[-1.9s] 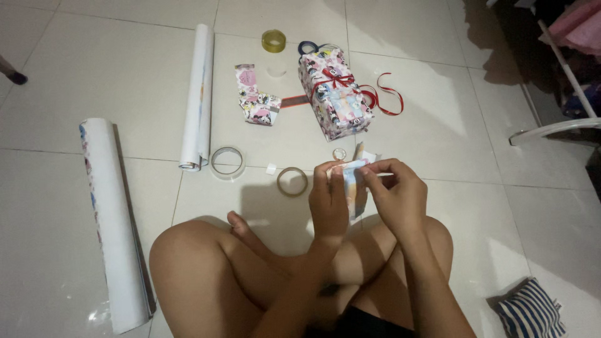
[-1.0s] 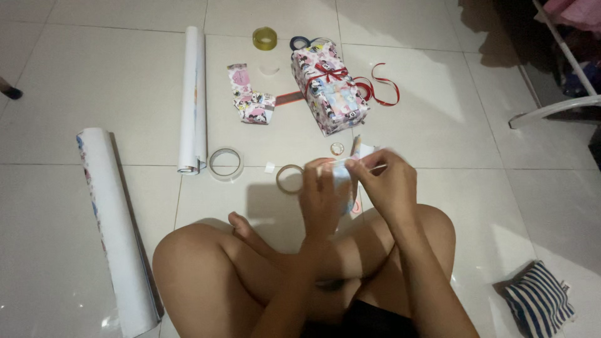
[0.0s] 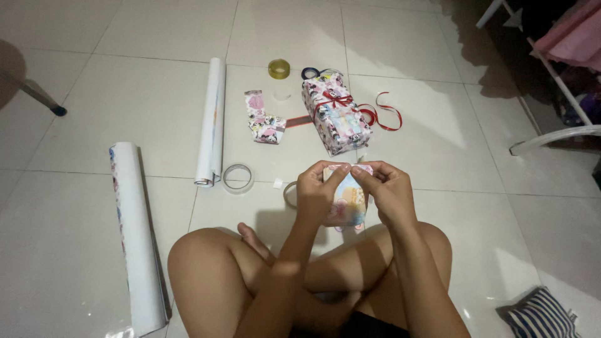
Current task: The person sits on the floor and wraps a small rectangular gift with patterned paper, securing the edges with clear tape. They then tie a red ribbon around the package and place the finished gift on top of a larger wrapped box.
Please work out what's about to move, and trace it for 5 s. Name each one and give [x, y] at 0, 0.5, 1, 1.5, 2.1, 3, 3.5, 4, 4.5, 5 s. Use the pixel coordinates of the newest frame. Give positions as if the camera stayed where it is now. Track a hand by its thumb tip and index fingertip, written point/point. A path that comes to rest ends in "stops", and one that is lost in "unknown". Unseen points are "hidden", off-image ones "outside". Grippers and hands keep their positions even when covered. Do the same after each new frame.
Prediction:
small flat pastel wrapped gift: [346, 195] [346, 153] [334, 154] [334, 170] [321, 159] [310, 133] [311, 143] [305, 152] [298, 166] [256, 153]
small flat pastel wrapped gift: [347, 126] [347, 126] [347, 126] [347, 126] [347, 126] [334, 127] [331, 148] [343, 153] [321, 167] [281, 152]
left hand: [346, 167]/[348, 167] [316, 156]/[324, 153] [325, 159]/[331, 143] [325, 156]/[330, 155] [321, 156]/[319, 153] [319, 138]/[320, 134] [317, 139]/[326, 140] [306, 159]/[296, 149] [312, 179]/[298, 163] [275, 165]/[263, 155]
right hand: [357, 170]/[356, 170] [369, 164]/[370, 158] [360, 164]/[372, 136] [352, 145]/[341, 154] [358, 143]/[353, 143] [337, 141]/[342, 120] [339, 161]/[342, 154] [354, 161]/[352, 160] [332, 179]/[329, 178] [333, 151]/[335, 146]

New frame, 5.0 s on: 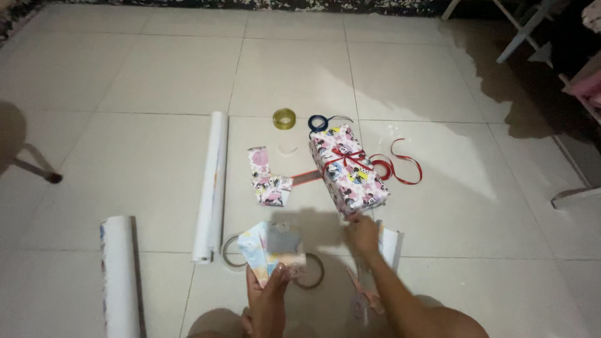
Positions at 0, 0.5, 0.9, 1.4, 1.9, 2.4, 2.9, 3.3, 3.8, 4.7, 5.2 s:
large Minnie Mouse wrapped box with red ribbon: [348, 170] [348, 170] [348, 170] [340, 164] [326, 206] [341, 250] [340, 257] stops
small flat pastel wrapped gift: [256, 250] [307, 243] [294, 226] [323, 184] [308, 235] [326, 283] [348, 290] [368, 303] [347, 281] [356, 299] [350, 276]
small flat pastel wrapped gift: [285, 250] [327, 242] [315, 224] [342, 183] [331, 237] [353, 294] [377, 298] [396, 307] [372, 286] [386, 299] [374, 275]
left hand: [279, 266]/[265, 249] [324, 251]/[313, 241] [311, 233]/[299, 221] [336, 190]/[333, 186] [321, 245]/[310, 228] [337, 305]/[326, 287] [368, 316]/[355, 297] [341, 256]/[343, 245] [343, 251]/[338, 245] [346, 241]/[341, 250] [344, 242]/[340, 252]
right hand: [346, 226]/[349, 220] [369, 241]/[367, 234] [396, 215]/[398, 210] [366, 186]/[364, 185] [352, 241]/[353, 234] [373, 286]/[374, 279] [379, 312]/[372, 305] [401, 317]/[393, 313] [377, 297]/[368, 296] [388, 307]/[381, 302] [372, 284]/[372, 293]

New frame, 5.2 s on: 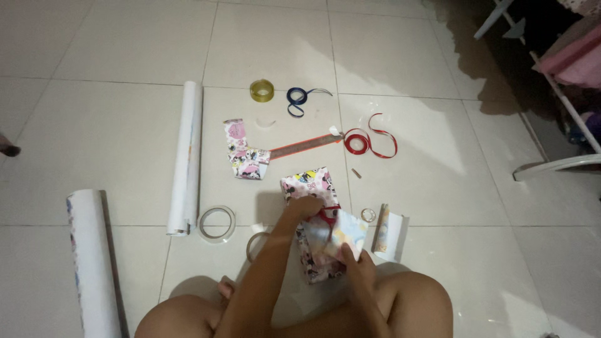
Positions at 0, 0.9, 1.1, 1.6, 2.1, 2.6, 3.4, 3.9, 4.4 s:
large Minnie Mouse wrapped box with red ribbon: [316, 223] [316, 223] [316, 223] [316, 223] [316, 223] [316, 223] [312, 205] stops
small flat pastel wrapped gift: [324, 238] [336, 235] [332, 231] [326, 227] [321, 228] [316, 221] [308, 211] [308, 207] [304, 205]
small flat pastel wrapped gift: [347, 236] [349, 238] [342, 234] [336, 229] [335, 228] [332, 216] [324, 210] [325, 202] [321, 198]
left hand: [321, 207]/[317, 216] [322, 240]/[316, 210] [322, 235]/[316, 210] [320, 239]/[314, 218] [325, 220]/[320, 211] [321, 213]/[319, 206] [307, 233]/[310, 187] [317, 232]/[302, 181] [319, 228]/[301, 188]
right hand: [344, 245]/[345, 252] [355, 245]/[359, 233] [344, 238]/[346, 223] [325, 244]/[339, 216] [318, 245]/[329, 215] [317, 233]/[325, 208] [315, 216]/[333, 194] [313, 211]/[328, 183] [313, 205]/[319, 183]

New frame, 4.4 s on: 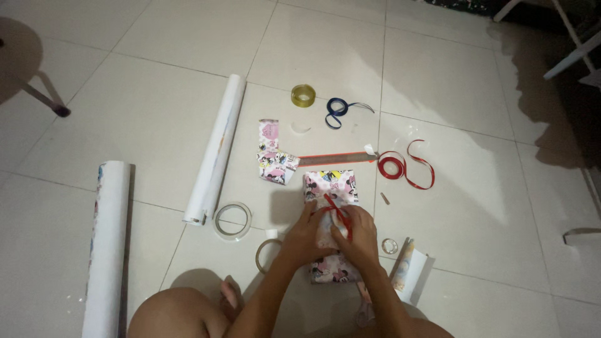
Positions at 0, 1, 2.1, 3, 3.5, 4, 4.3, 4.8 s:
left hand: [335, 253]/[325, 207] [324, 263]/[321, 203] [333, 253]/[328, 212] [330, 255]/[313, 217] [326, 254]/[314, 222] [328, 250]/[314, 223] [329, 253]/[314, 222] [308, 233]/[315, 234]
right hand: [334, 228]/[345, 206] [343, 259]/[352, 203] [345, 254]/[345, 215] [353, 252]/[362, 211] [352, 254]/[364, 225] [344, 254]/[345, 200] [349, 255]/[351, 201] [368, 243]/[349, 249]

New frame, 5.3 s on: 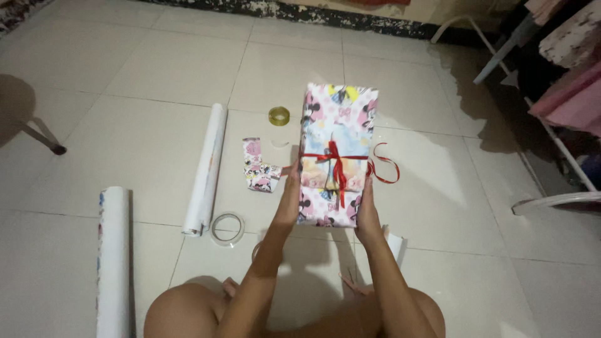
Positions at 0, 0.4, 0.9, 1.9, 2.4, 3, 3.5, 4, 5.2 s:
large Minnie Mouse wrapped box with red ribbon: [335, 157] [347, 141] [348, 146] [344, 162] [338, 163] [338, 169] [345, 162] [369, 155] [341, 174]
small flat pastel wrapped gift: [318, 157] [323, 146] [323, 152] [322, 165] [317, 169] [316, 172] [317, 166] [330, 166] [340, 151]
small flat pastel wrapped gift: [351, 160] [365, 151] [366, 158] [362, 172] [356, 175] [357, 180] [364, 176] [390, 183] [348, 197]
left hand: [294, 175]/[299, 159] [292, 172]/[300, 144] [322, 214]/[299, 152] [320, 221]/[300, 165] [316, 223]/[295, 170] [316, 228]/[296, 171] [287, 196]/[294, 155] [288, 196]/[294, 143] [252, 182]/[235, 140]
right hand: [371, 180]/[351, 172] [387, 179]/[365, 160] [391, 184]/[372, 164] [471, 211]/[401, 235] [415, 228]/[360, 275] [388, 185]/[384, 153] [383, 189]/[377, 160] [414, 197]/[396, 160] [345, 222]/[331, 195]

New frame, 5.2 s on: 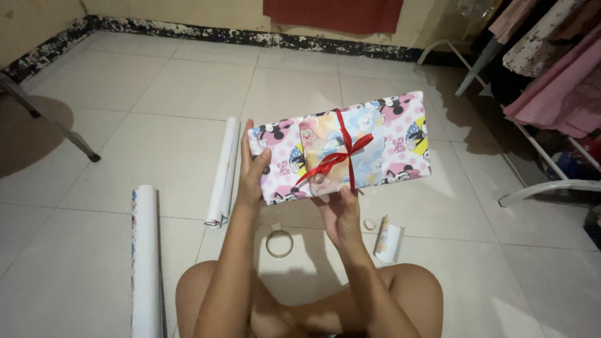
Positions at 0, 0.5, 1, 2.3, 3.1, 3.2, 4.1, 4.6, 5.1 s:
large Minnie Mouse wrapped box with red ribbon: [340, 148] [334, 147] [329, 139] [355, 142] [346, 144] [342, 144] [329, 154] [341, 139] [358, 124]
small flat pastel wrapped gift: [338, 130] [342, 128] [341, 136] hidden hidden hidden [305, 170] [304, 144] [315, 121]
small flat pastel wrapped gift: [347, 167] [337, 169] [337, 165] hidden hidden hidden [346, 169] [334, 151] [326, 128]
left hand: [268, 153]/[252, 124] [260, 126]/[254, 94] [264, 146]/[238, 89] [295, 181]/[263, 134] [309, 202]/[297, 174] [307, 201]/[298, 177] [303, 189]/[329, 194] [286, 173]/[318, 173] [339, 199]/[308, 150]
right hand: [346, 190]/[333, 172] [402, 182]/[396, 160] [410, 159]/[390, 149] [437, 159]/[429, 131] [353, 187]/[371, 138] [358, 188]/[364, 137] [363, 177]/[370, 117] [332, 165]/[395, 111] [327, 149]/[396, 108]

